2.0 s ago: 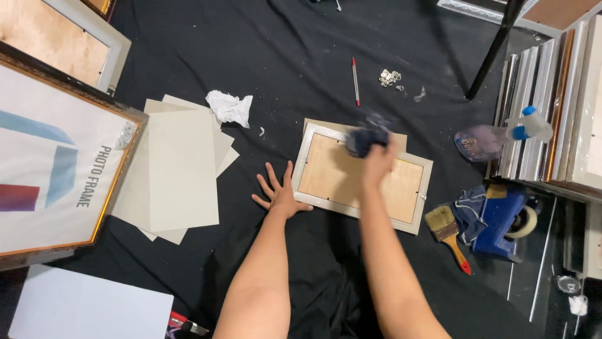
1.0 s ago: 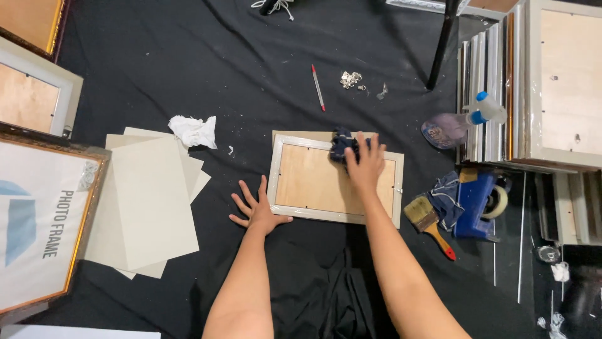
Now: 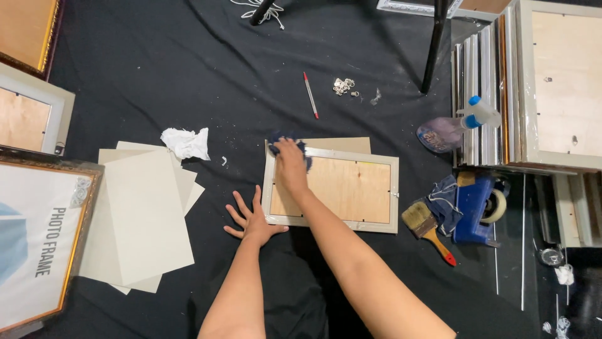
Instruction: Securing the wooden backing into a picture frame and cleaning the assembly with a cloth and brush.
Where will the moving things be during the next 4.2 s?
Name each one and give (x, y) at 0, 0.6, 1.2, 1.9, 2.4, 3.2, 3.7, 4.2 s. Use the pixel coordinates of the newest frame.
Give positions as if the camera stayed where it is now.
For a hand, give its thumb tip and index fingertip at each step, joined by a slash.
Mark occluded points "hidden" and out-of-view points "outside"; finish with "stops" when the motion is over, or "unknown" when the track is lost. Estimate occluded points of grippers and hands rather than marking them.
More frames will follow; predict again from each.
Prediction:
dark blue cloth: (292, 151) (270, 151) (383, 171) (396, 166) (395, 172) (391, 161) (287, 158) (276, 179)
right hand: (278, 154)/(274, 143) (270, 169)/(263, 154) (376, 188)/(381, 174) (397, 181)/(395, 163) (391, 189)/(396, 171) (379, 168)/(384, 151) (276, 175)/(262, 162) (269, 202)/(257, 188)

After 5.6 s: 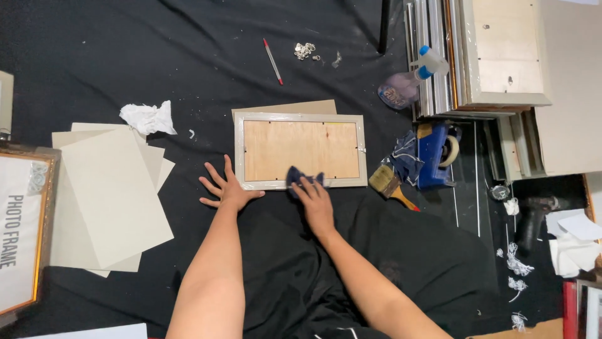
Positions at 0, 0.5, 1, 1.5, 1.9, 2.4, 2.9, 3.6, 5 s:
dark blue cloth: (302, 179) (327, 170) (310, 171) (321, 173) (248, 169) (339, 136) (345, 131) (370, 130) (370, 130)
left hand: (262, 193)/(225, 156) (261, 193)/(225, 157) (260, 194)/(225, 158) (261, 194)/(224, 157) (235, 174)/(224, 155) (259, 193)/(224, 158) (260, 192)/(224, 156) (258, 189)/(220, 152) (326, 188)/(321, 171)
right hand: (303, 196)/(292, 184) (323, 191)/(323, 173) (315, 187)/(315, 166) (307, 187)/(316, 172) (247, 186)/(238, 176) (326, 156)/(333, 136) (341, 151)/(345, 129) (377, 174)/(378, 174) (327, 185)/(333, 176)

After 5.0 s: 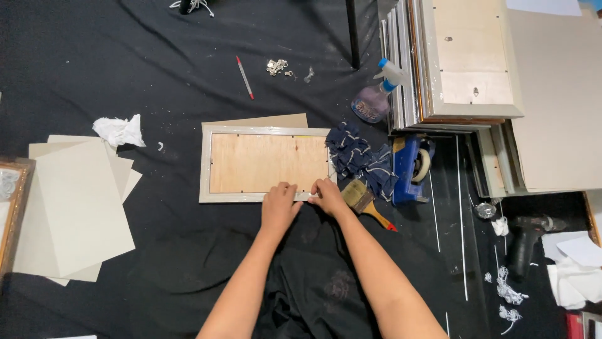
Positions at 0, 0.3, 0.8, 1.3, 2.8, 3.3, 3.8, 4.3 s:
small scrap of clear tape: (305, 195) (306, 195) (305, 194) hidden hidden (210, 162) (210, 165) (213, 168)
left hand: (301, 204)/(295, 188) (303, 199)/(300, 198) (299, 193)/(298, 192) (255, 188)/(255, 183) (232, 189)/(227, 176) (209, 171)/(211, 155) (213, 171)/(215, 154) (214, 170)/(214, 152)
right hand: (308, 202)/(314, 193) (307, 199)/(312, 192) (308, 197)/(312, 191) (307, 199)/(310, 193) (278, 190)/(279, 197) (221, 166)/(220, 159) (215, 165)/(219, 164) (216, 169)/(220, 170)

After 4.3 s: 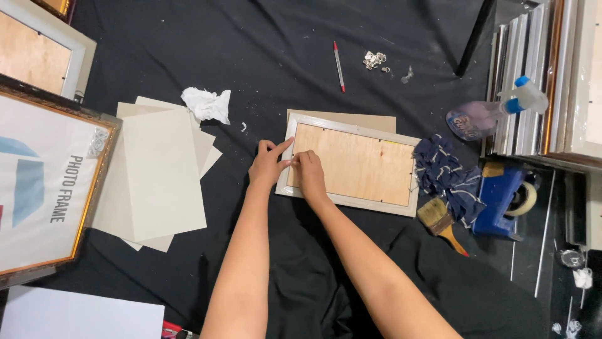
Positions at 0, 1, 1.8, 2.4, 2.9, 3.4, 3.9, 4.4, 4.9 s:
paintbrush with red-tipped wooden handle: (442, 224) (442, 224) (442, 224) (442, 224) (442, 224) (442, 224) (446, 227) (434, 173) (485, 163)
small scrap of clear tape: (293, 161) (361, 217) (347, 215) (348, 210) (374, 216) hidden hidden hidden hidden
left hand: (288, 162)/(290, 141) (359, 220)/(359, 211) (343, 210)/(341, 203) (345, 212)/(341, 200) (381, 226)/(386, 208) (371, 205)/(363, 201) (291, 156)/(286, 167) (265, 166)/(264, 167) (271, 162)/(259, 150)
right hand: (291, 161)/(294, 163) (360, 207)/(359, 208) (354, 220)/(351, 221) (355, 219)/(354, 215) (376, 205)/(367, 203) (393, 222)/(388, 205) (448, 243)/(454, 235) (430, 194)/(435, 183) (467, 196)/(488, 182)

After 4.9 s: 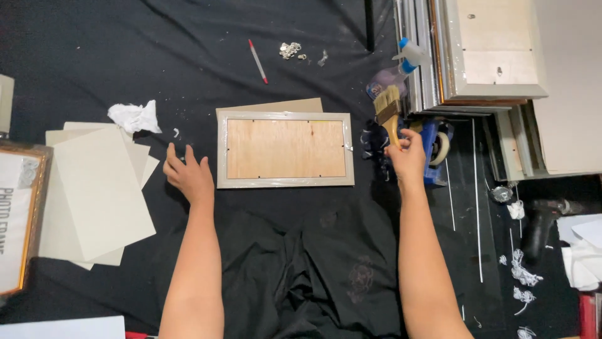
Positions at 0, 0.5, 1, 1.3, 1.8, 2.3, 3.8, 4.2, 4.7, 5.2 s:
paintbrush with red-tipped wooden handle: (389, 116) (380, 148) (276, 177) (309, 165) (357, 144) (281, 128) (225, 114) (366, 121) (213, 130) (385, 135)
left hand: (205, 158)/(189, 149) (247, 195)/(215, 161) (252, 194)/(208, 166) (252, 194)/(213, 165) (252, 192)/(217, 162) stops
right hand: (386, 149)/(401, 133) (387, 140)/(392, 137) (277, 175)/(285, 168) (304, 170)/(306, 169) (365, 138)/(367, 137) (295, 122)/(297, 120) (235, 111)/(236, 110) (377, 116)/(378, 116) (216, 138)/(218, 135) (385, 129)/(387, 131)

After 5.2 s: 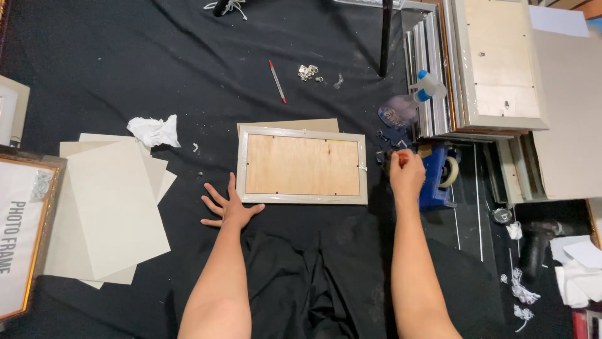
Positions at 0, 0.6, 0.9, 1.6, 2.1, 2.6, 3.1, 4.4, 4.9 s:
paintbrush with red-tipped wooden handle: (397, 161) (263, 162) (389, 179) (285, 190) (349, 192) (262, 183) (256, 170) (238, 138) (392, 158)
left hand: (261, 205)/(230, 174) (261, 206)/(230, 175) (261, 206)/(231, 175) (263, 205)/(225, 176) (260, 208)/(223, 177) stops
right hand: (395, 155)/(397, 157) (272, 156)/(271, 156) (395, 169)/(396, 172) (298, 182)/(297, 182) (345, 190)/(346, 190) (269, 165)/(271, 165) (253, 155)/(255, 156) (237, 134)/(241, 134) (394, 151)/(398, 152)

